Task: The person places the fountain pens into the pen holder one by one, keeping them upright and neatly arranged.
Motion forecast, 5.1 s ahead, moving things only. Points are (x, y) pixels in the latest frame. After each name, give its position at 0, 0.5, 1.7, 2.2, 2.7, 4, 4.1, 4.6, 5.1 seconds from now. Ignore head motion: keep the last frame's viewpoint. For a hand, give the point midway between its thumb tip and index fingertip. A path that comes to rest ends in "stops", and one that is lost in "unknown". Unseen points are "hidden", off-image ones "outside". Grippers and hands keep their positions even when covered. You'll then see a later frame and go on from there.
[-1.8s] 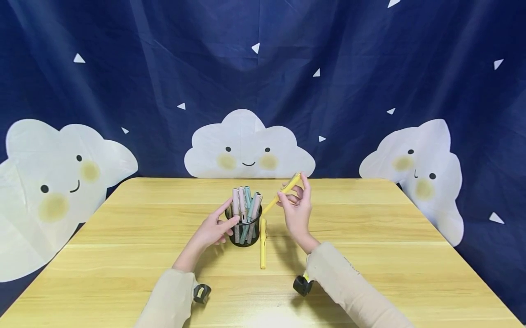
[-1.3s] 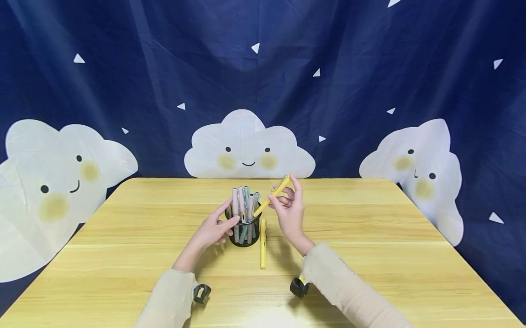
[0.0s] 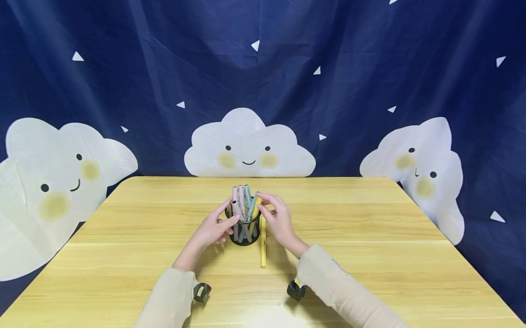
right hand: (256, 201) (255, 200) (253, 200) (259, 200) (264, 201) (265, 217) (265, 217) (266, 220) (266, 222)

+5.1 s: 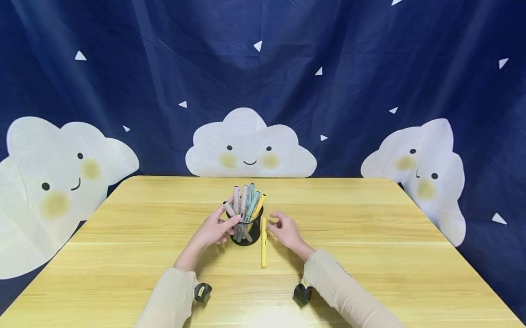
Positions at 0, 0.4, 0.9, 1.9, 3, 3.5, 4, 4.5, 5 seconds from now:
yellow fountain pen: (264, 242) (264, 242) (264, 242) (264, 242) (269, 240) (275, 235) (276, 228) (277, 226) (279, 219)
right hand: (267, 222) (265, 222) (260, 225) (262, 226) (265, 230) (270, 232) (274, 227) (275, 227) (278, 216)

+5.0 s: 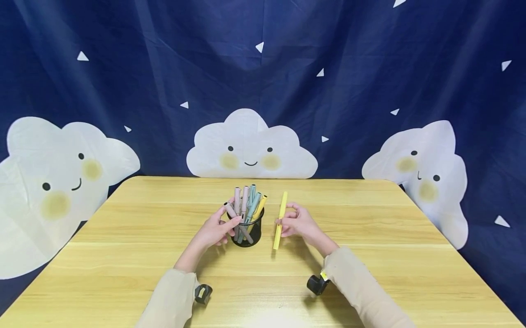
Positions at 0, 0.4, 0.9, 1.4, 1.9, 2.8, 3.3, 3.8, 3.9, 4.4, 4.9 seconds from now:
yellow fountain pen: (280, 220) (282, 215) (280, 211) (275, 202) (272, 189) (263, 195) (258, 202) (256, 207) (256, 208) (255, 211) (255, 215)
right hand: (279, 217) (280, 212) (279, 199) (274, 189) (274, 178) (264, 182) (258, 191) (254, 195) (254, 197) (252, 201) (252, 205)

